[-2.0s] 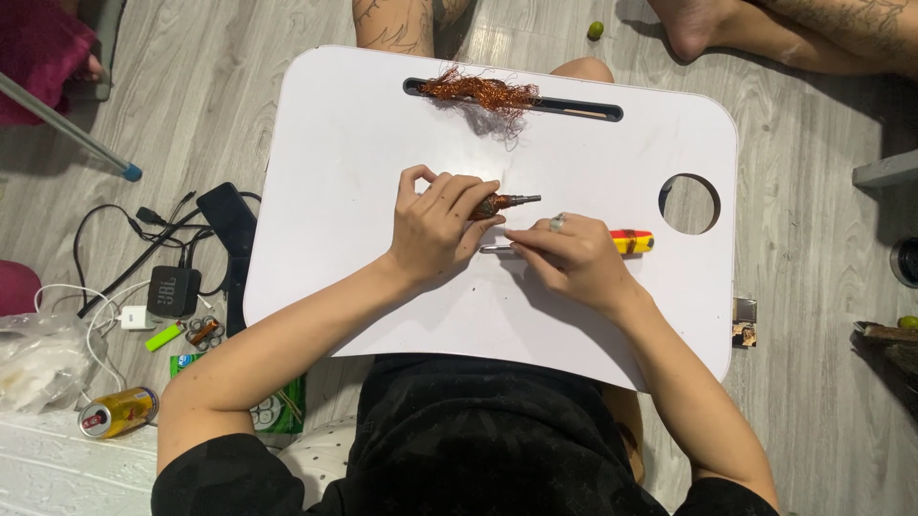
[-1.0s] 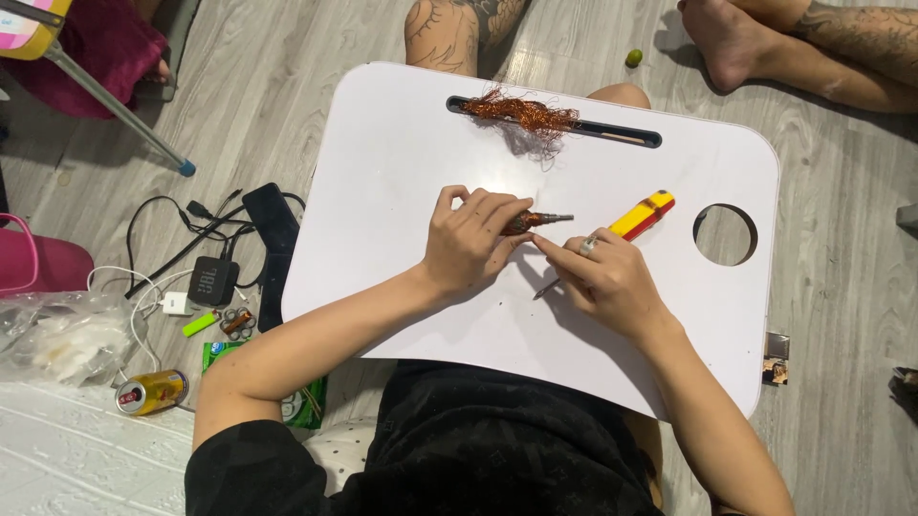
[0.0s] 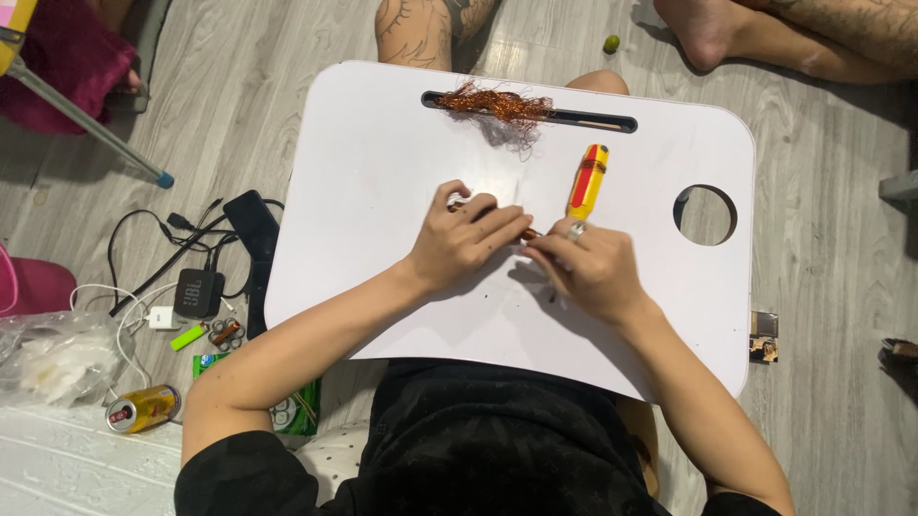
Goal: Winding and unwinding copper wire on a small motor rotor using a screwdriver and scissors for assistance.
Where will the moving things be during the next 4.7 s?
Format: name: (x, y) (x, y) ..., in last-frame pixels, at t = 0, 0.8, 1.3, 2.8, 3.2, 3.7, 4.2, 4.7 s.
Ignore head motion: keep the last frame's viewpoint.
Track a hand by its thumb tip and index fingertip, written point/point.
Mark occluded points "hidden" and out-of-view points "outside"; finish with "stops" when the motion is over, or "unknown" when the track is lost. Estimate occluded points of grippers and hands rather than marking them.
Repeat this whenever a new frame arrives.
copper-wound motor rotor: (502, 226) (503, 232) (494, 212) (504, 225) (512, 248) (501, 232) (507, 233) (520, 241)
yellow and red screwdriver: (577, 218) (575, 211) (540, 231) (556, 244) (545, 235) stops
left hand: (524, 235)/(528, 217) (527, 248)/(534, 230) (512, 220)/(513, 192) (520, 235)/(525, 203) (529, 259)/(538, 244) (521, 235)/(530, 220) (524, 245)/(531, 220) (529, 245)/(539, 230)
right hand: (531, 242)/(539, 246) (547, 223)/(551, 227) (528, 249)/(519, 246) (531, 254)/(527, 253) (536, 243)/(543, 243) (538, 240)/(547, 240) (545, 245)/(532, 234) (548, 230)/(556, 237)

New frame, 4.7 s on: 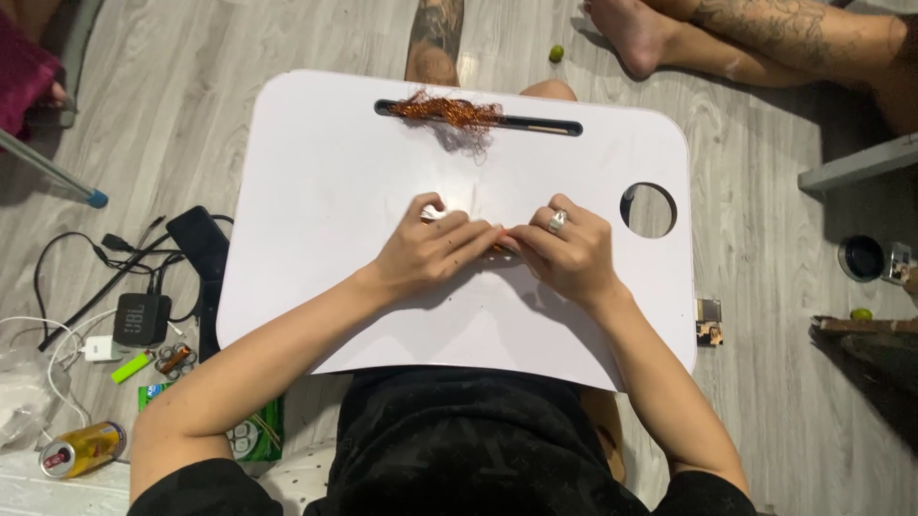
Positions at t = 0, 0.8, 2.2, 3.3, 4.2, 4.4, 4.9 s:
copper-wound motor rotor: (480, 239) (476, 246) (468, 245) (456, 217) (472, 233) (461, 227) (473, 234)
yellow and red screwdriver: (510, 231) (521, 230) (534, 240) (543, 271) (538, 264) (536, 278) (539, 264)
left hand: (490, 243)/(499, 228) (495, 258)/(504, 231) (489, 261)/(496, 233) (474, 228)/(473, 190) (486, 238)/(491, 209) (481, 233)/(483, 202) (491, 246)/(502, 227)
right hand: (507, 228)/(516, 235) (499, 229)/(503, 233) (502, 232)/(526, 236) (501, 245)/(493, 250) (498, 240)/(517, 258) (490, 251)/(491, 252) (512, 230)/(503, 227)

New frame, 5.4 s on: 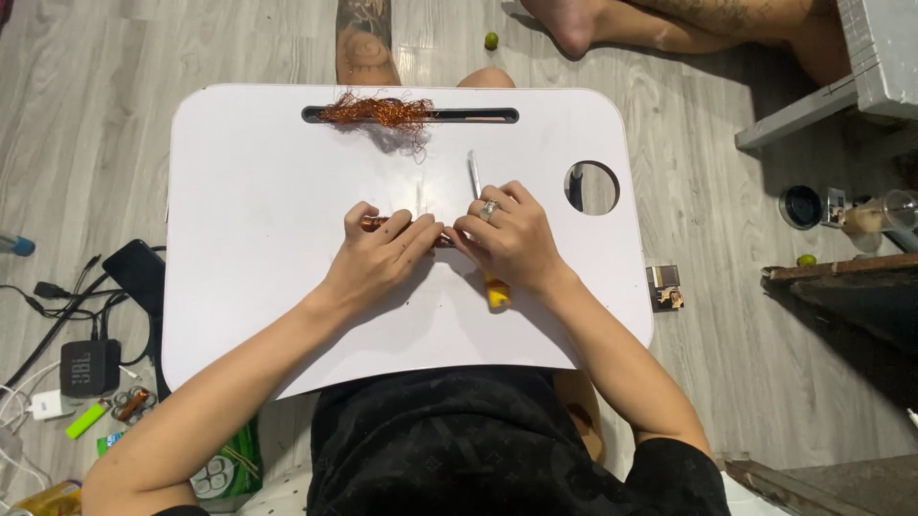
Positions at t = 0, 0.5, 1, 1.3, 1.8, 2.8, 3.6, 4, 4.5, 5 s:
copper-wound motor rotor: (409, 234) (406, 228) (398, 232) (403, 240) (409, 235) (406, 244) (407, 237) (401, 228) (390, 230) (388, 217)
yellow and red screwdriver: (486, 236) (486, 245) (485, 253) (489, 255) (486, 236) (458, 253) (482, 211) (466, 217) (477, 218) (451, 221)
left hand: (433, 240)/(443, 222) (422, 230)/(427, 213) (420, 234)/(417, 215) (435, 248)/(437, 239) (436, 239)/(436, 239) (442, 257)/(444, 251) (430, 235)/(440, 230) (416, 234)/(425, 221) (405, 225)/(411, 218) (405, 215)/(400, 199)
right hand: (451, 217)/(460, 227) (447, 240)/(435, 242) (443, 247)/(427, 244) (441, 239)/(433, 234) (448, 234)/(456, 234) (446, 221)/(448, 216) (471, 207)/(458, 208) (449, 245)/(432, 255) (446, 241)/(433, 243) (419, 252)/(415, 256)

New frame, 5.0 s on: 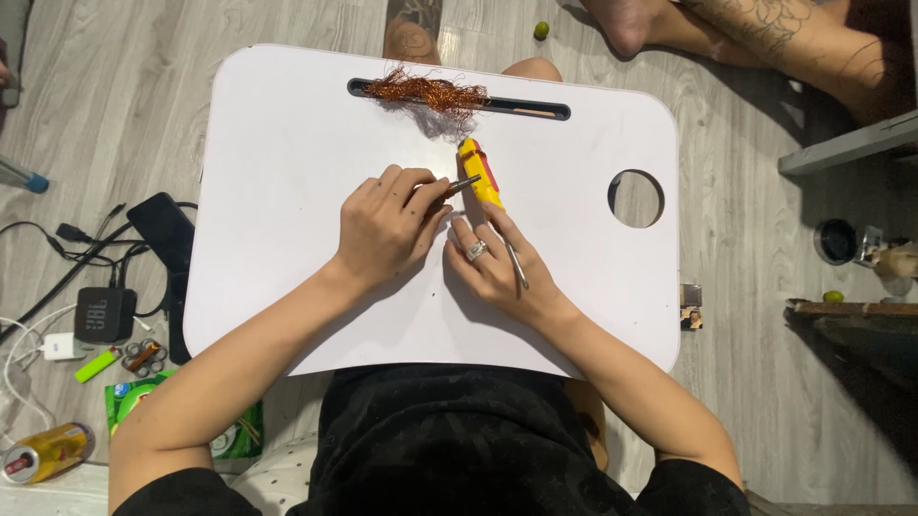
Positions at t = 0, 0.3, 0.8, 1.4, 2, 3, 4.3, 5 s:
copper-wound motor rotor: (430, 199) (425, 193) (429, 203) (423, 188) (456, 248) (459, 248) (459, 244) (443, 215)
yellow and red screwdriver: (493, 211) (520, 202) (549, 174) (511, 210) (524, 204) hidden (516, 228) (506, 259)
left hand: (448, 199)/(445, 182) (443, 191)/(451, 173) (445, 193)/(454, 194) (438, 188)/(448, 171) (474, 257)/(478, 237) (470, 258)/(486, 241) (475, 250)/(478, 239) (452, 225)/(458, 188)
right hand: (456, 238)/(452, 242) (477, 233)/(463, 219) (522, 195)/(515, 191) (484, 232)/(474, 229) (488, 221)/(493, 219) (480, 237)/(469, 233) (487, 227)/(492, 225) (479, 234)/(473, 228)

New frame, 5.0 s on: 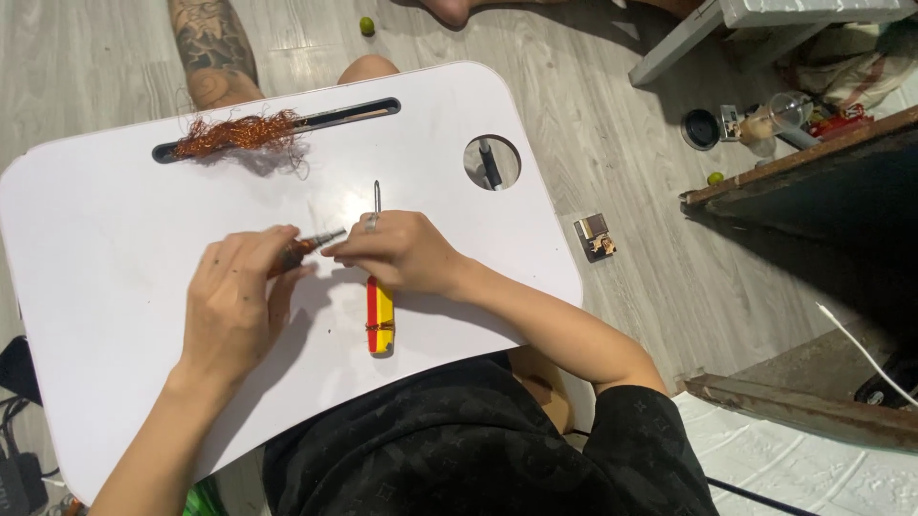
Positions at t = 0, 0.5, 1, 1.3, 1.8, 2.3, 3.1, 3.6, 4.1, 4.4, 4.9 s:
copper-wound motor rotor: (290, 254) (330, 282) (307, 259) (307, 263) (331, 281) (313, 278) (300, 287) (296, 276) (293, 265) (282, 259) (328, 280)
yellow and red screwdriver: (380, 272) (393, 258) (414, 278) (400, 278) (408, 263) (387, 267) (376, 246) (369, 267) (369, 248) (377, 263) (364, 240)
left hand: (307, 260)/(293, 223) (335, 295)/(348, 260) (322, 255)/(337, 234) (324, 264)/(323, 238) (344, 289)/(343, 272) (337, 270)/(328, 264) (341, 280)/(336, 283) (323, 258)/(321, 250) (313, 255)/(302, 235) (309, 249)/(297, 231) (353, 282)/(345, 270)
right hand: (342, 257)/(334, 254) (343, 261)/(359, 256) (342, 269)/(345, 273) (346, 273)/(337, 270) (343, 263)/(366, 249) (332, 273)/(350, 268) (339, 268)/(357, 262) (347, 280)/(343, 279) (349, 267)/(344, 264) (354, 263)/(349, 260) (349, 239)/(343, 232)

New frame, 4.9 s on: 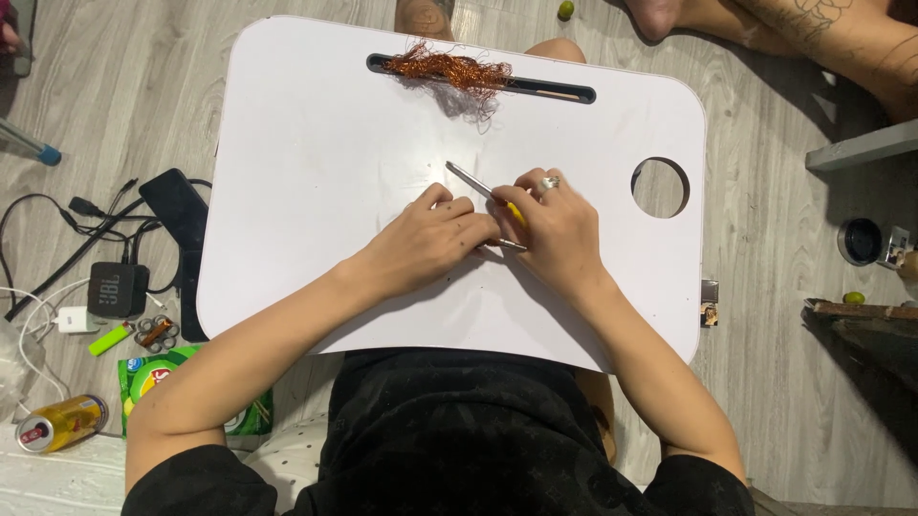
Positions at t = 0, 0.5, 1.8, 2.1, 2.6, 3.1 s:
copper-wound motor rotor: (470, 234) (466, 226) (464, 209) (474, 208) (484, 203) (482, 202)
yellow and red screwdriver: (514, 209) (524, 193) (524, 203) (532, 200) (539, 194) (538, 194)
left hand: (491, 244)/(491, 230) (489, 239)/(483, 221) (134, 229)/(146, 197) (209, 232)/(184, 210) (194, 219)/(153, 203) (179, 225)/(158, 201)
right hand: (500, 203)/(498, 195) (507, 188)/(509, 195) (508, 224)/(496, 212) (518, 217)/(506, 210) (527, 213)/(517, 207) (527, 212)/(516, 205)

